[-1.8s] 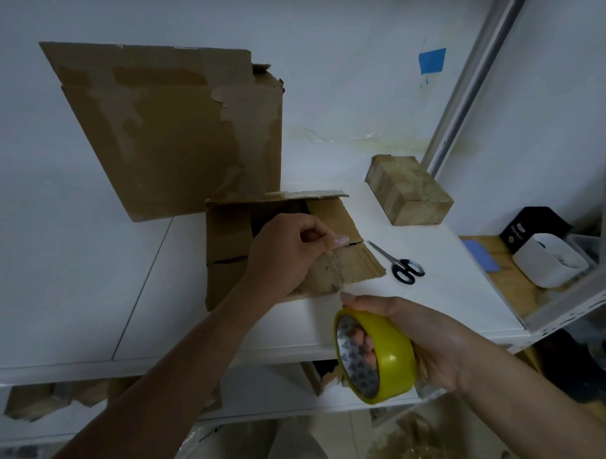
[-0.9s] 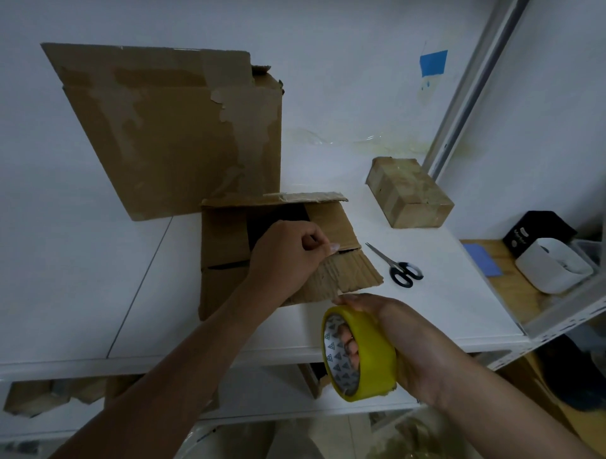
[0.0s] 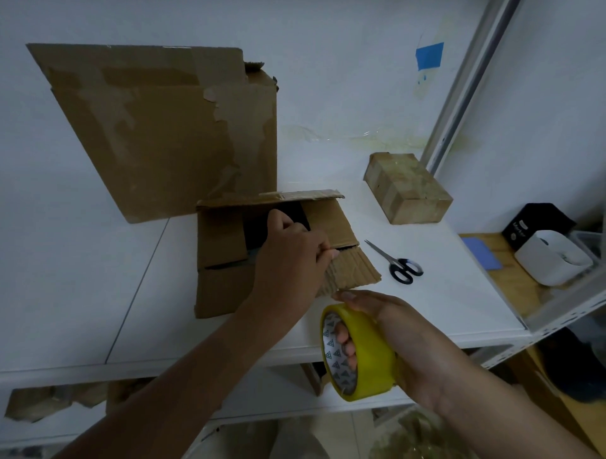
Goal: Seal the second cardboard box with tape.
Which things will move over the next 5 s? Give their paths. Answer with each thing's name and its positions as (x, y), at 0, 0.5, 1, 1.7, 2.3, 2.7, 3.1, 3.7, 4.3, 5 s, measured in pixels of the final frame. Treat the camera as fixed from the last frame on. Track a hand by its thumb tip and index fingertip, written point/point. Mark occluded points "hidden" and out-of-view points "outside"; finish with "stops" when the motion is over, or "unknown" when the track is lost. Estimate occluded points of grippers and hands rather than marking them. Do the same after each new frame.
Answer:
yellow tape roll: (357, 351) (358, 353) (359, 355) (360, 349) (350, 323) (346, 306) (339, 296) (346, 303) (341, 307) (343, 312)
left hand: (338, 249)/(326, 246) (327, 236)/(312, 239) (312, 238)/(299, 251) (301, 291)/(334, 263) (329, 274)/(337, 262) (362, 240)/(356, 242) (350, 245)/(355, 233) (330, 230)/(329, 233) (341, 215)/(331, 221) (339, 238)/(323, 231)
right hand: (338, 295)/(325, 306) (341, 296)/(328, 302) (340, 297)/(326, 308) (343, 292)/(324, 302) (345, 270)/(330, 269) (347, 256)/(319, 279) (335, 277)/(312, 262) (331, 265)/(319, 267) (332, 256)/(316, 280) (328, 254)/(319, 289)

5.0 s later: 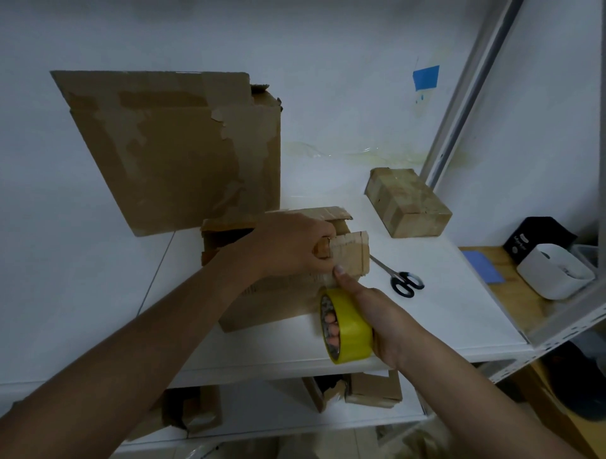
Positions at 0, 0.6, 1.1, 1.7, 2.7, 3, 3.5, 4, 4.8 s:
yellow tape roll: (345, 325) (348, 319) (340, 312) (339, 311) (340, 313) (341, 314) (343, 315) (341, 318) (334, 310)
black-handled scissors: (397, 276) (397, 276) (397, 276) (396, 274) (417, 234) (405, 250) (389, 270) (374, 269) (363, 263)
left hand: (341, 253)/(325, 246) (312, 238)/(314, 235) (365, 327)/(322, 270) (362, 314)/(322, 252) (359, 313)/(321, 251) (357, 314)/(322, 252) (359, 315)/(326, 254) (353, 308)/(333, 260) (349, 298)/(328, 252)
right hand: (330, 268)/(322, 303) (346, 275)/(336, 274) (337, 280)/(331, 271) (407, 281)/(410, 283) (416, 253)/(433, 224) (417, 259)/(435, 232) (405, 272)/(414, 247) (395, 267)/(402, 245) (385, 258)/(388, 243)

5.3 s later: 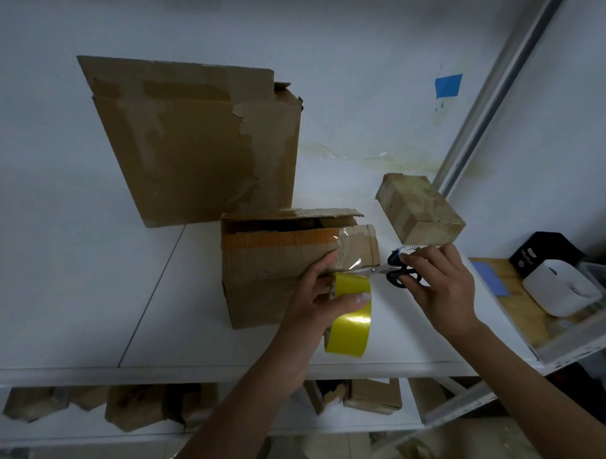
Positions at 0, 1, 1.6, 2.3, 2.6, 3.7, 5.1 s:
medium cardboard box with orange tape strip: (294, 269) (294, 269) (294, 269) (299, 267) (299, 266) (293, 268) (294, 256)
yellow tape roll: (348, 314) (328, 330) (321, 329) (300, 322) (285, 328) (218, 309) (202, 290)
black-handled scissors: (381, 270) (393, 292) (411, 308) (381, 303) stops
left hand: (371, 305)/(350, 255) (349, 312)/(352, 298) (346, 331)/(333, 270) (322, 306)/(295, 250) (303, 307)/(279, 249) (227, 283)/(220, 251) (219, 283)/(210, 245)
right hand: (401, 264)/(404, 256) (416, 282)/(414, 271) (417, 317)/(433, 319) (352, 255)/(373, 219) (335, 266)/(359, 223) (329, 241)/(327, 208) (324, 189)/(322, 192)

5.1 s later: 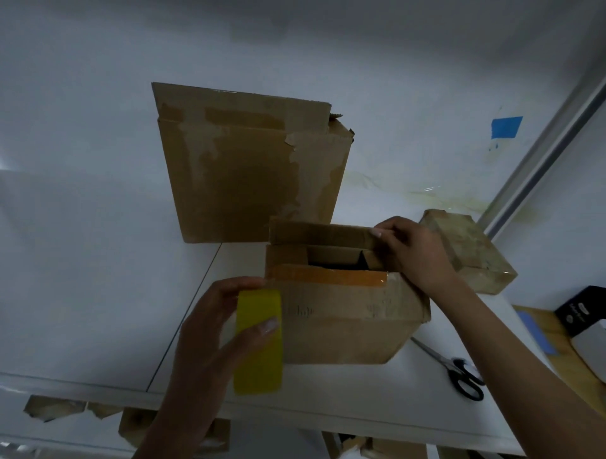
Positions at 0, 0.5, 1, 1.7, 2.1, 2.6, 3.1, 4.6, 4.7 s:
medium cardboard box with orange tape strip: (339, 298) (344, 308) (348, 322) (346, 332) (340, 329) (347, 327) (346, 324) (338, 319) (338, 319)
yellow tape roll: (259, 341) (251, 379) (241, 424) (276, 344) (311, 268) (354, 240) (354, 239) (330, 246) (330, 246)
right hand: (376, 229)/(372, 232) (396, 240)/(388, 245) (394, 253)/(375, 263) (367, 277)/(368, 274) (362, 280)/(344, 268) (353, 270)/(359, 254) (355, 262)/(366, 250) (345, 246)/(354, 235) (349, 246)/(354, 236)

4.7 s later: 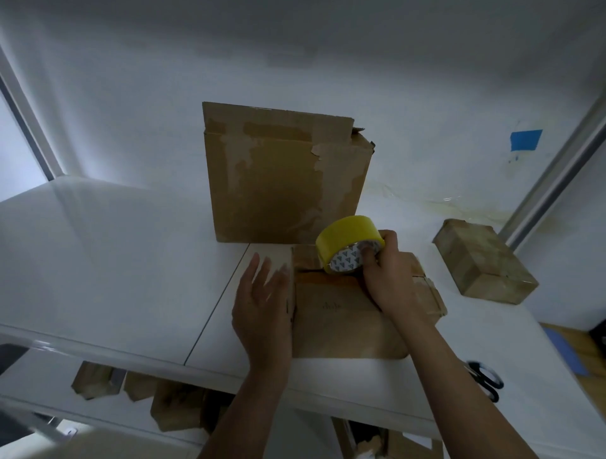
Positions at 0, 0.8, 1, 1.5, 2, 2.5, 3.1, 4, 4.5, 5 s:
yellow tape roll: (349, 244) (371, 231) (353, 235) (360, 237) (360, 240) (352, 244) (354, 245) (354, 243) (350, 244) (370, 242)
left hand: (286, 269)/(262, 254) (341, 293)/(289, 253) (340, 293)/(285, 252) (316, 278)/(271, 251) (312, 280)/(282, 258) (306, 286)/(278, 266) (309, 287)/(291, 265) (357, 315)/(326, 232) (358, 314)/(336, 241) (356, 310)/(326, 238)
right hand: (367, 244)/(372, 236) (391, 228)/(381, 228) (375, 232)/(371, 238) (378, 237)/(382, 233) (381, 240)/(385, 229) (372, 241)/(373, 228) (374, 241)/(376, 230) (376, 240)/(378, 229) (368, 242)/(376, 226) (393, 243)/(394, 224)

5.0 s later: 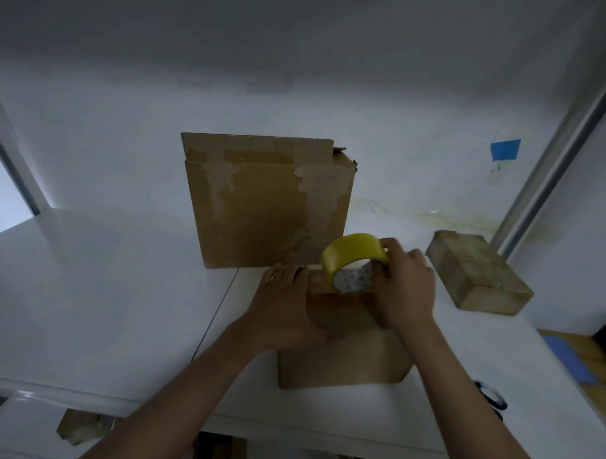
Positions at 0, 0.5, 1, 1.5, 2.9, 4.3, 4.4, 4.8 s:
medium cardboard box with orange tape strip: (345, 327) (350, 329) (348, 328) (350, 330) (351, 329) (332, 322) (330, 318) (339, 308)
yellow tape roll: (355, 263) (407, 276) (404, 279) (404, 278) (441, 314) (433, 289) (428, 281) (389, 222)
left hand: (343, 337)/(312, 261) (344, 342)/(314, 258) (391, 344)/(354, 256) (394, 338)/(353, 264) (394, 340)/(361, 260) (401, 321)/(385, 248) (396, 317)/(379, 241) (363, 285)/(334, 229)
right hand: (378, 263)/(379, 244) (425, 259)/(424, 254) (422, 267)/(408, 277) (420, 269)/(413, 272) (462, 316)/(454, 310) (413, 297)/(383, 317) (412, 288)/(385, 309) (395, 232)/(389, 257)

